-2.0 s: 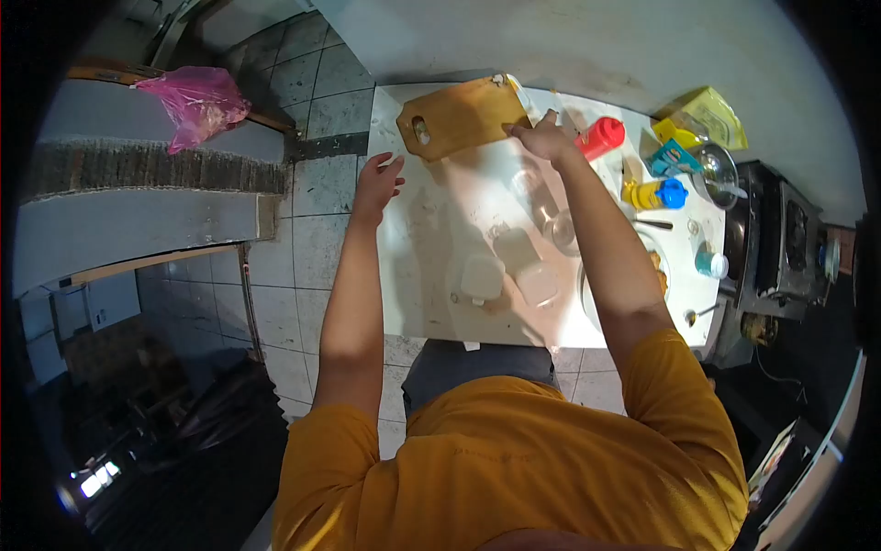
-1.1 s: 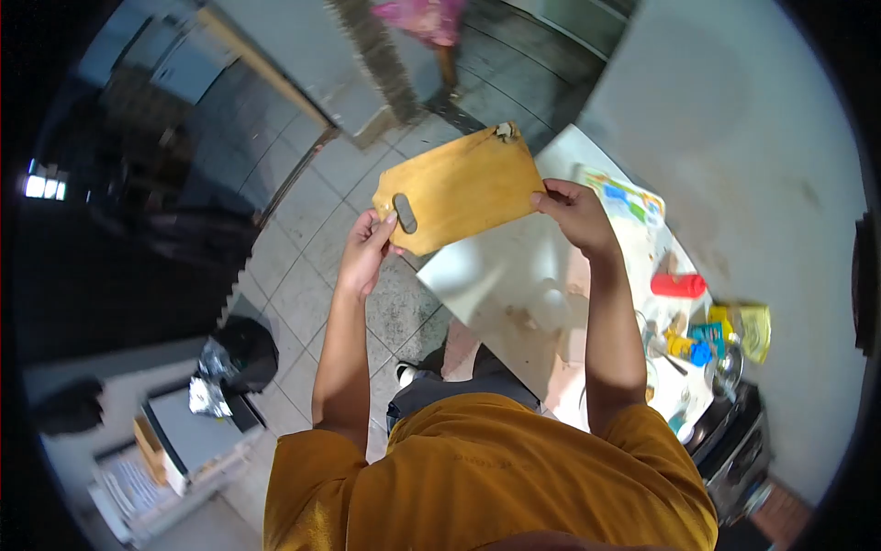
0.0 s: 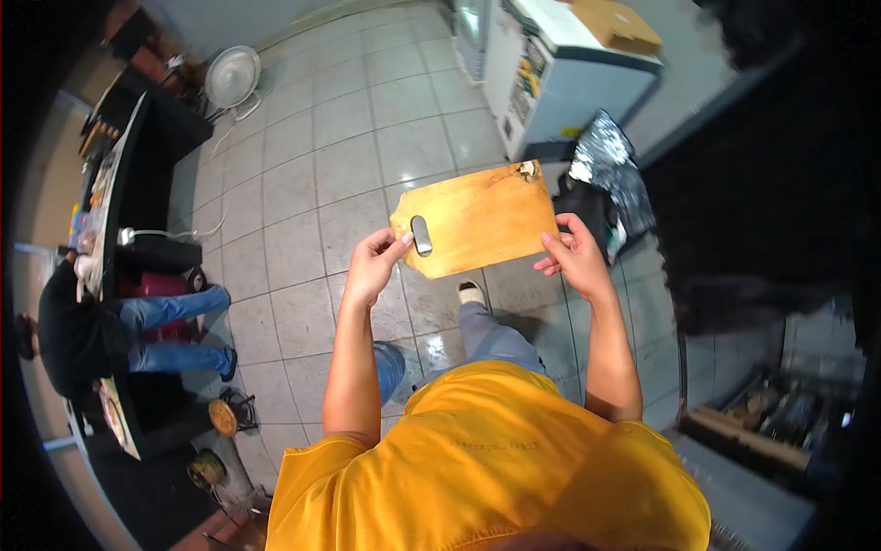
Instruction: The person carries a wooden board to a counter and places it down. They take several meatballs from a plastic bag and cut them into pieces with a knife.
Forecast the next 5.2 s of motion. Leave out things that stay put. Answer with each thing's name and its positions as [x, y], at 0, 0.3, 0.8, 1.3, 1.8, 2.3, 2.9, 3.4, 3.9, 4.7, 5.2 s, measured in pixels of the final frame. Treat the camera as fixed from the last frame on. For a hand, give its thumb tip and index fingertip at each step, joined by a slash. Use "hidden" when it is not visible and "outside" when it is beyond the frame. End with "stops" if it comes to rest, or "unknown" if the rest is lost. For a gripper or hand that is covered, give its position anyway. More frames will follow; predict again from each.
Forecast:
wooden cutting board: [476, 219] [304, 152] [192, 123] [163, 100] [114, 149] [92, 181] stops
left hand: [410, 234]/[411, 234] [251, 189]/[261, 191] [169, 162]/[176, 163] [146, 129]/[150, 129] [107, 180]/[110, 178] [89, 210]/[91, 209] stops
right hand: [545, 235]/[549, 225] [365, 131]/[374, 125] [219, 95]/[226, 88] [187, 78]/[190, 74] [132, 119]/[135, 121] [110, 153]/[113, 154] [107, 169]/[111, 169] [117, 146]/[120, 146] [114, 156]/[111, 154] [112, 154]/[111, 145] [116, 163]/[114, 162]

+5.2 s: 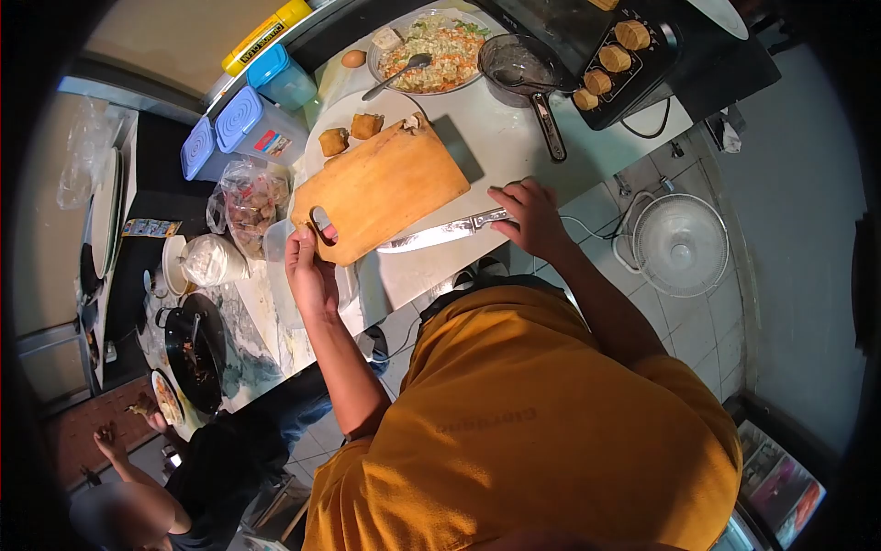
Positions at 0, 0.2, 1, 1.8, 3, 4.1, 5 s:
wooden cutting board: [381, 189] [384, 192] [451, 200] [459, 206] [442, 211] stops
large kitchen knife: [452, 230] [462, 231] [551, 199] [503, 168] [474, 146] stops
left hand: [304, 231]/[311, 228] [306, 233]/[313, 230] [383, 220]/[388, 222] [410, 226]/[391, 237] [254, 229]/[251, 235] [258, 236]/[236, 237] [257, 237]/[238, 236]
right hand: [495, 225]/[496, 200] [515, 228]/[512, 213] [602, 247]/[601, 233] [536, 212]/[542, 199] [451, 196]/[445, 170] [254, 196]/[258, 195] [263, 185]/[263, 172]

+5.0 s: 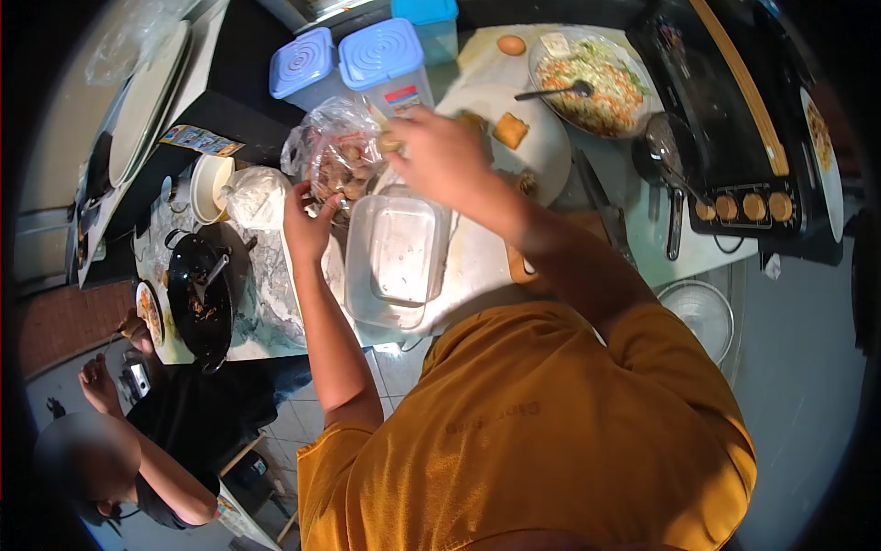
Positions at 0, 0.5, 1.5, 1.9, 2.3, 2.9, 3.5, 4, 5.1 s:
brown meatball: [390, 142] [579, 242] hidden hidden hidden hidden hidden hidden hidden
brown meatball: hidden hidden hidden hidden hidden [344, 166] [497, 157] [596, 230] hidden
left hand: [338, 196]/[310, 185] [338, 193]/[311, 182] [335, 196]/[319, 188] [326, 193]/[320, 185] [325, 193]/[319, 190] [326, 195]/[321, 191] [326, 194]/[321, 187] [330, 192]/[314, 189] [321, 211]/[309, 203]
right hand: [393, 153]/[397, 137] [570, 249]/[582, 229] [363, 149]/[354, 143] [348, 160]/[340, 161] [350, 169]/[343, 167] [352, 175]/[342, 162] [496, 169]/[495, 149] [594, 238]/[598, 225] [395, 160]/[383, 150]

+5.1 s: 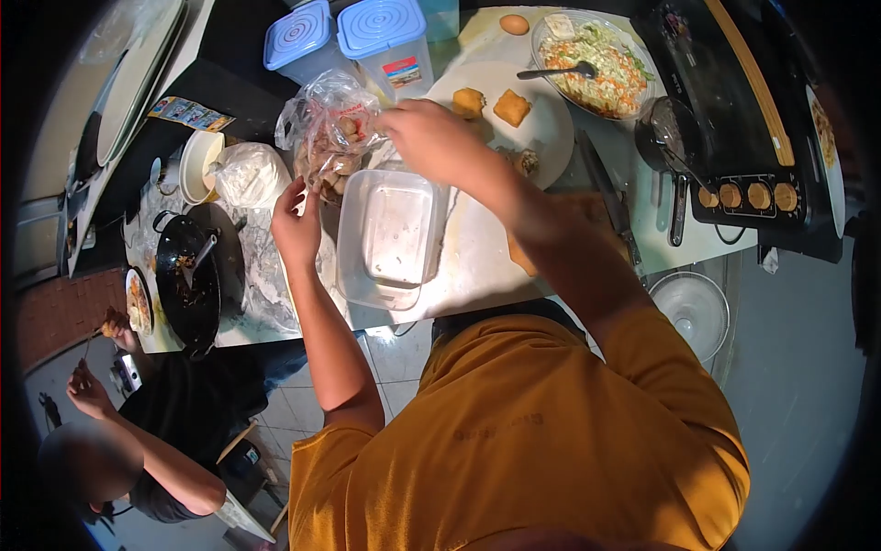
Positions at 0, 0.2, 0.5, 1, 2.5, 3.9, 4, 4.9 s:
large kitchen knife: [610, 196] [610, 196] [610, 196] [610, 196] [610, 196] [617, 203] [613, 202] [616, 214]
brown meatball: hidden hidden hidden hidden [348, 132] [581, 219] stops
left hand: [313, 188]/[301, 179] [315, 180]/[304, 174] [317, 171]/[312, 171] [320, 170]/[314, 170] [321, 172]/[313, 173] [519, 241]/[504, 226] [526, 245]/[512, 229] [568, 246]/[558, 231]
right hand: [393, 132]/[381, 121] [353, 128]/[347, 129] [340, 152]/[334, 144] [334, 161]/[334, 151] [357, 133]/[353, 128] [625, 247]/[637, 237] [630, 250]/[649, 241] [629, 268]/[641, 269]

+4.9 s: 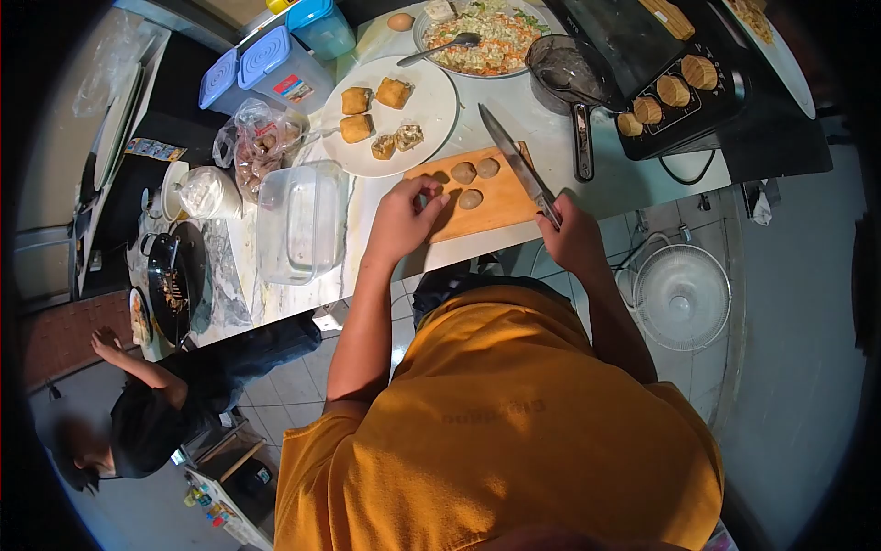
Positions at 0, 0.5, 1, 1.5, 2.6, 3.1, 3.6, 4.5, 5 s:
large kitchen knife: [520, 167] [530, 170] [513, 175] [505, 176] [501, 175] [499, 175] [501, 182] [517, 180] [508, 188]
brown meatball: [487, 168] [490, 167] [494, 171] [494, 170] [493, 169] [492, 168] [491, 168] [508, 167] [508, 167]
left hand: [446, 201]/[438, 189] [489, 180]/[474, 165] [492, 184]/[479, 167] [490, 184]/[482, 168] [487, 182]/[482, 169] [487, 182]/[483, 167] [491, 191]/[480, 170] [465, 189]/[455, 162] [460, 190]/[446, 168]
right hand: [537, 217]/[555, 217] [547, 222]/[555, 230] [532, 227]/[543, 234] [524, 231]/[538, 236] [516, 230]/[529, 237] [513, 229]/[526, 235] [517, 237]/[531, 241] [533, 233]/[547, 239] [527, 240]/[541, 243]

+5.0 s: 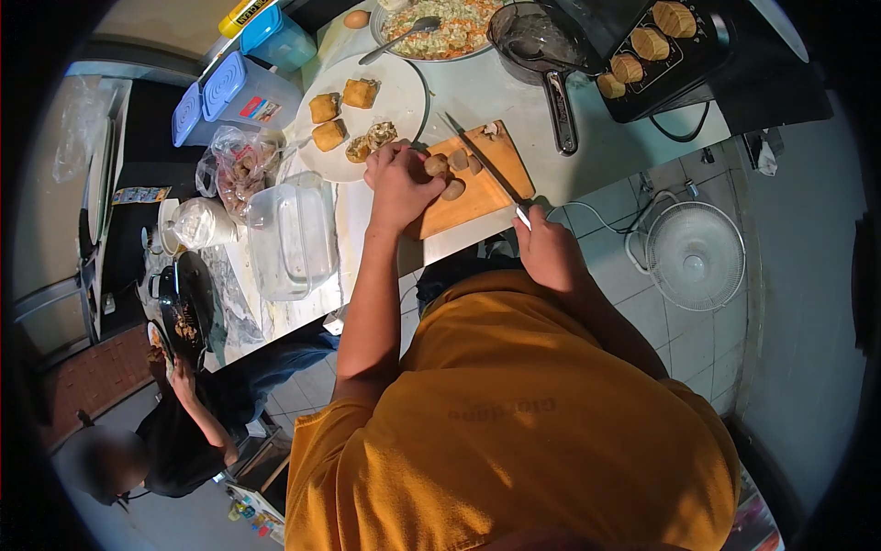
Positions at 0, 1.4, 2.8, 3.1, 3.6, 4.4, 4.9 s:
large kitchen knife: [490, 171] [495, 167] [491, 163] [496, 167] [495, 173] [499, 171] [504, 184]
brown meatball: [453, 190] hidden hidden hidden hidden [447, 194] [443, 171]
brown meatball: [436, 165] [466, 156] [463, 153] [462, 151] [457, 158] stops
left hand: [440, 181]/[422, 161] [470, 166]/[460, 153] [468, 164]/[459, 152] [462, 159]/[453, 148] [459, 167]/[451, 157] [446, 210]/[433, 192] [442, 187]/[428, 166]

